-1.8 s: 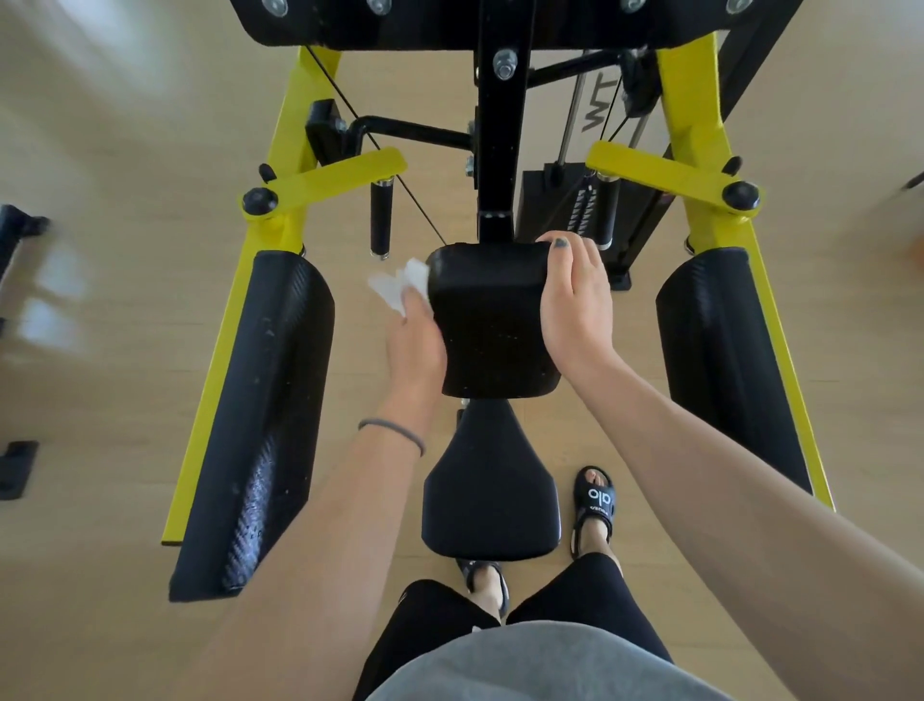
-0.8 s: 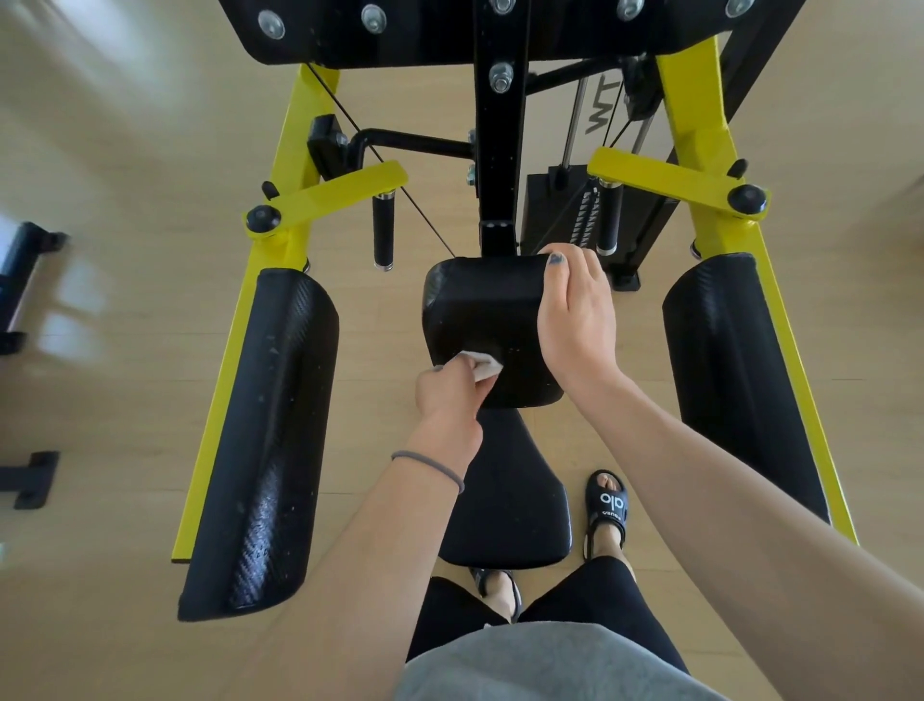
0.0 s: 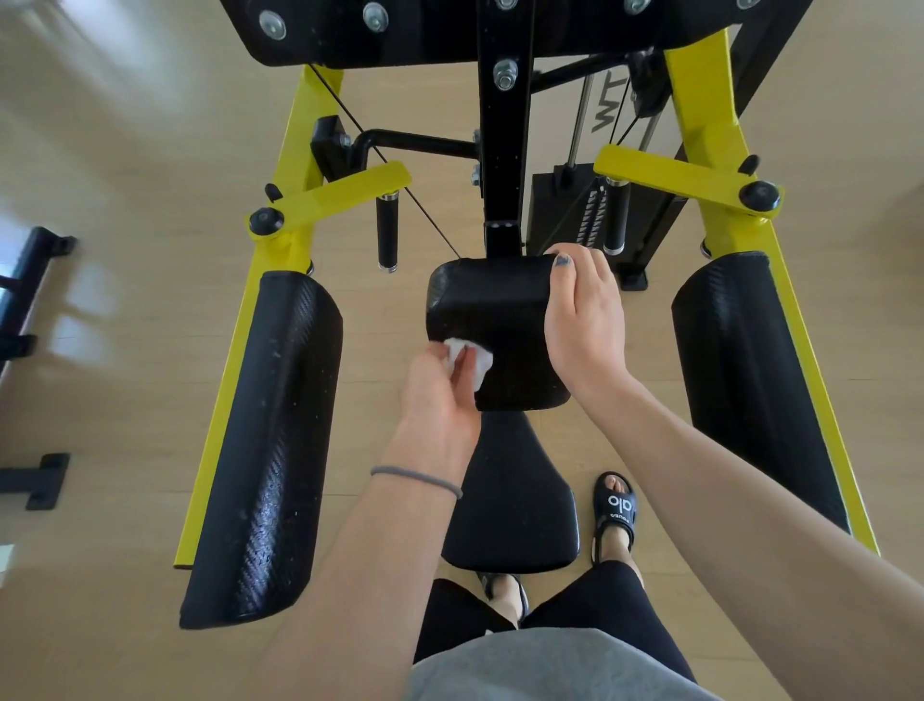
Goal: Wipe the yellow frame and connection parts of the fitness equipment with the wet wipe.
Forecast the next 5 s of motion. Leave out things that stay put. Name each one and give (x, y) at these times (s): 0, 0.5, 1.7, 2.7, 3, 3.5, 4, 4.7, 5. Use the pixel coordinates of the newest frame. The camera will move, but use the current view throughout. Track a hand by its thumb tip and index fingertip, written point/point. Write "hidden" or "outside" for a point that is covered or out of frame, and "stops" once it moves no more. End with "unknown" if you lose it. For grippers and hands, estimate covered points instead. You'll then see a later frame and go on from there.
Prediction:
white wet wipe: (469, 358) (464, 364) (450, 392) (470, 408) (436, 397) (466, 402) (574, 384) (579, 364) (570, 345)
left hand: (449, 354)/(458, 352) (473, 363)/(479, 364) (448, 393)/(457, 382) (465, 398)/(474, 405) (462, 412)/(451, 401) (466, 404)/(484, 404) (568, 392)/(568, 393) (569, 360)/(576, 353) (576, 343)/(576, 349)
right hand: (568, 260)/(549, 255) (566, 261)/(547, 254) (567, 261)/(546, 255) (567, 264)/(545, 257) (569, 263)/(546, 256) (569, 262)/(545, 259) (575, 257)/(540, 254) (616, 347)/(589, 336) (619, 353)/(594, 327)

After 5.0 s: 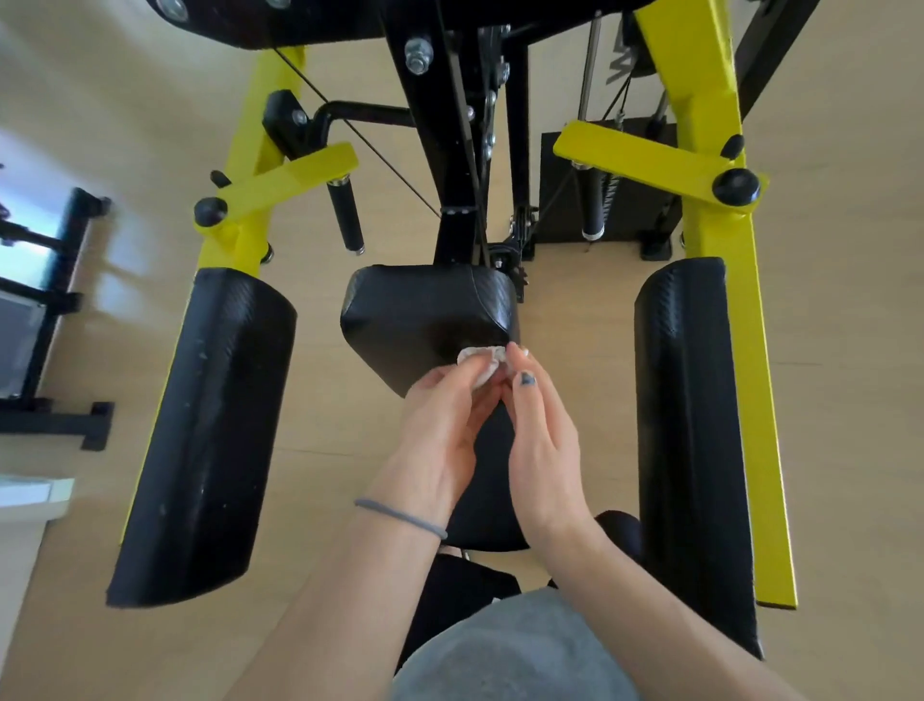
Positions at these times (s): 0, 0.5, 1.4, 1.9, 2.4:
white wet wipe: (484, 361) (472, 349) hidden hidden (451, 406)
left hand: (492, 358)/(499, 361) (381, 264)/(386, 249) (373, 255)/(400, 273) (373, 256)/(403, 262) (371, 260)/(402, 260)
right hand: (523, 376)/(510, 343) (456, 371)/(505, 328) (506, 321)/(516, 281) (542, 350)/(505, 354) (473, 409)/(450, 383)

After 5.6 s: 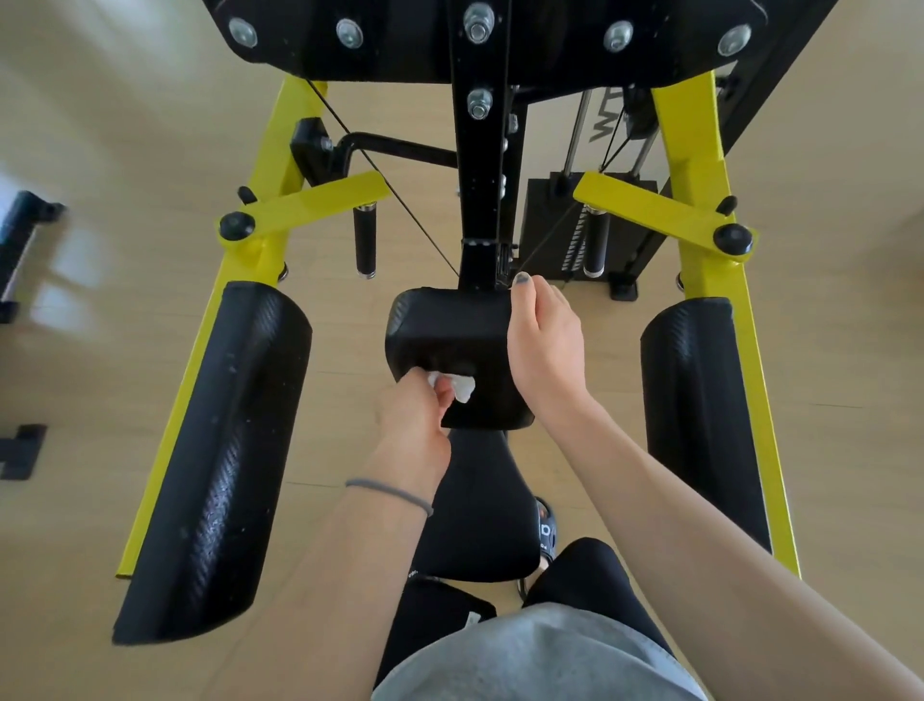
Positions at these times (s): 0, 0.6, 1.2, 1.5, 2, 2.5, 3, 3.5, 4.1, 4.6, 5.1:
white wet wipe: hidden (429, 405) (531, 390) (470, 185) (469, 280) (480, 296) (479, 308) (473, 263) (474, 237) (488, 237) (471, 215)
right hand: (525, 280)/(516, 321) (524, 281)/(513, 321) (540, 260)/(507, 287) (590, 155)/(536, 172) (529, 227)/(495, 255) (514, 222)/(491, 255) (502, 238)/(490, 279) (517, 213)/(511, 248) (494, 227)/(495, 271) stops

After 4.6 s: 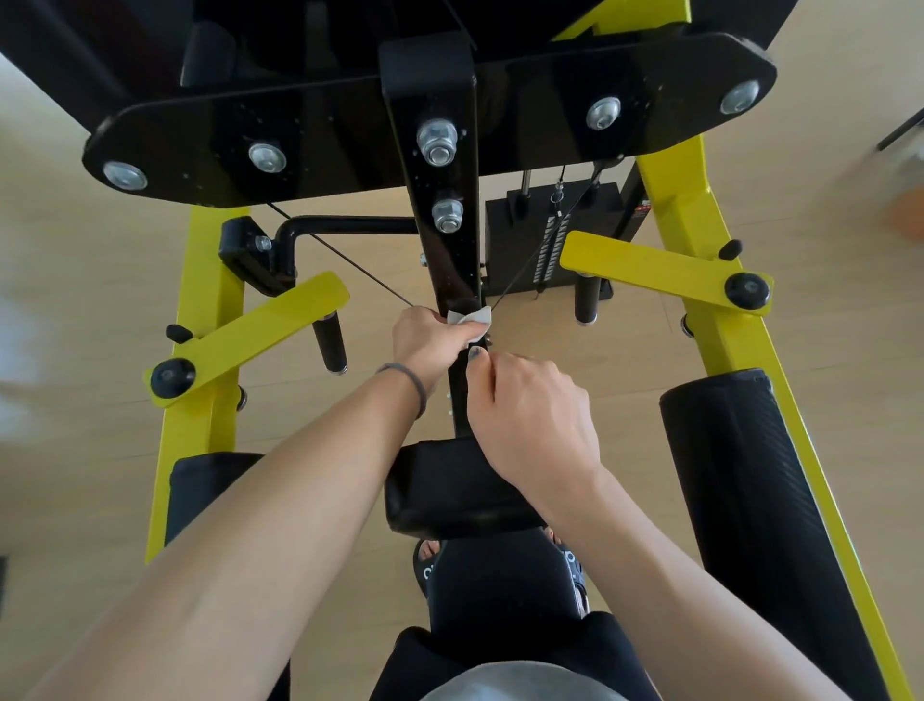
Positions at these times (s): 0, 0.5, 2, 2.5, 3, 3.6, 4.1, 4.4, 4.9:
white wet wipe: (472, 321) (450, 306) (460, 245) (450, 321) (449, 261) (441, 229) (449, 180) (448, 189) (442, 175)
left hand: (486, 323)/(464, 336) (461, 306)/(436, 320) (478, 232)/(407, 244) (465, 323)/(442, 330) (450, 276)/(436, 273) (438, 239)/(413, 235) (455, 185)/(397, 197) (458, 190)/(393, 203) (450, 169)/(380, 191)
right hand: (489, 354)/(498, 405) (485, 349)/(497, 405) (485, 352)/(498, 404) (483, 351)/(496, 398) (484, 353)/(494, 398) (487, 354)/(495, 397) (481, 354)/(491, 395) (488, 355)/(496, 399) (506, 281)/(478, 275)

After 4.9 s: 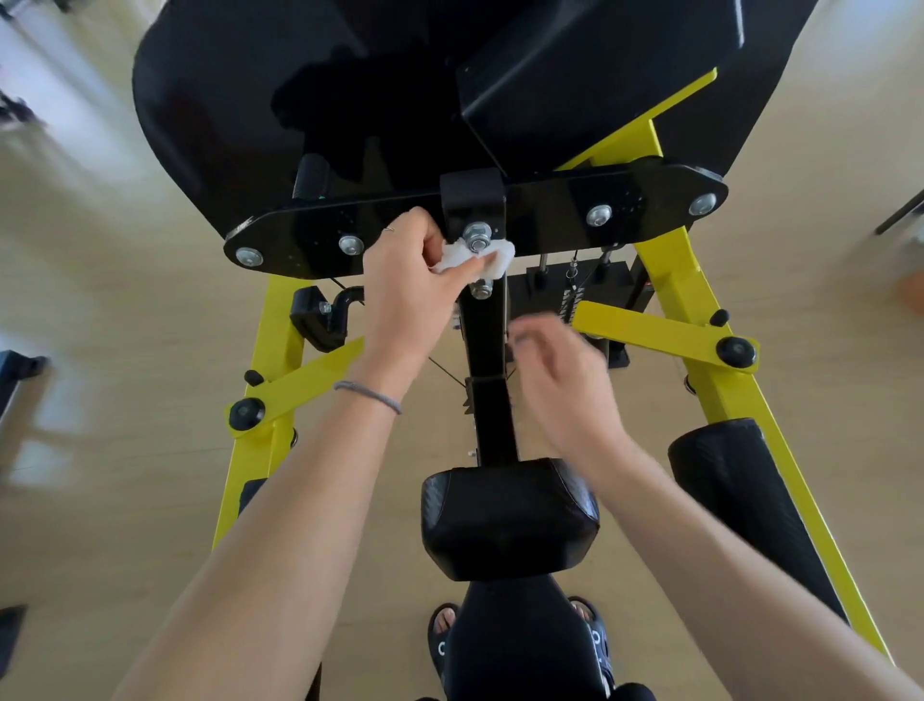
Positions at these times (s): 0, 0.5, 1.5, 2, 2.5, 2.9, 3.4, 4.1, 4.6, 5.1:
white wet wipe: (478, 257) (457, 257) (429, 239) (442, 224) (412, 252) (425, 226) (430, 221) (391, 252) (378, 221) (373, 250)
left hand: (484, 254)/(432, 269) (464, 256)/(418, 269) (438, 240)/(411, 254) (453, 219)/(430, 231) (431, 256)/(407, 260) (431, 232)/(429, 253) (430, 219)/(436, 243) (396, 249)/(382, 281) (390, 226)/(366, 261) (385, 248)/(352, 280)
right hand: (526, 335)/(504, 331) (477, 128)/(426, 166) (478, 139)/(425, 165) (474, 147)/(428, 163) (472, 148)/(429, 159) (470, 151)/(432, 159) (469, 153)/(430, 159) (468, 155)/(432, 160) (466, 148)/(430, 157) (385, 145)/(410, 195)

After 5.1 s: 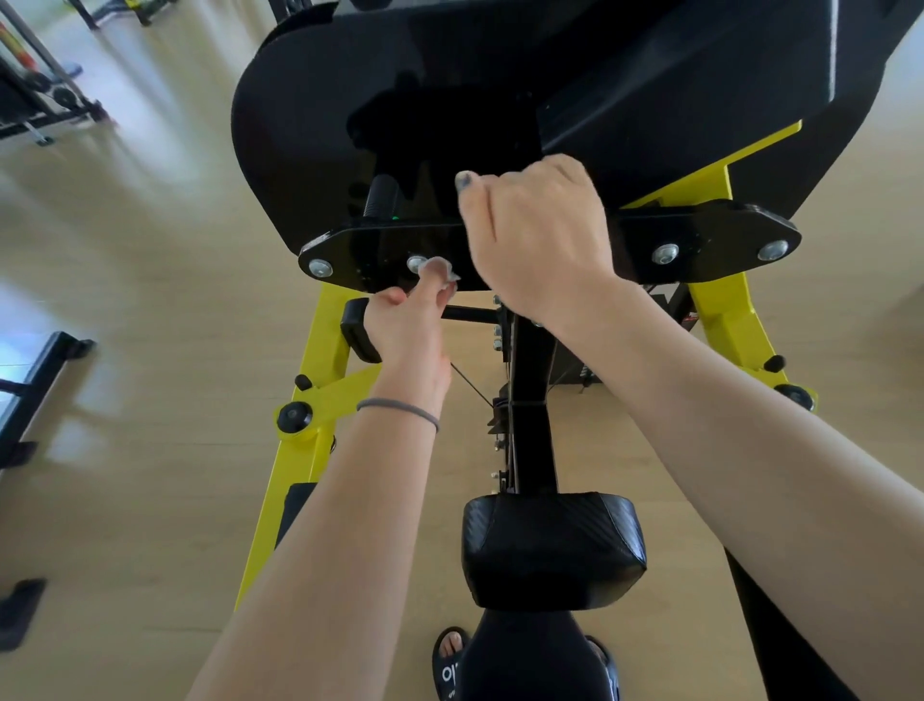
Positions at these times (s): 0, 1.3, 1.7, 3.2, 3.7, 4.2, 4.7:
white wet wipe: (439, 270) (370, 239) (414, 245) (562, 195) (613, 268) (648, 277) (677, 285)
left hand: (450, 270)/(415, 297) (372, 242)/(373, 255) (416, 239)/(411, 252) (548, 191)/(538, 206) (622, 287)/(625, 284) unknown
right hand: (473, 176)/(488, 223) (449, 191)/(478, 245) (488, 169)/(513, 237) (748, 144)/(681, 178) (736, 196)/(685, 215) (814, 188)/(740, 194) (802, 201)/(734, 194)

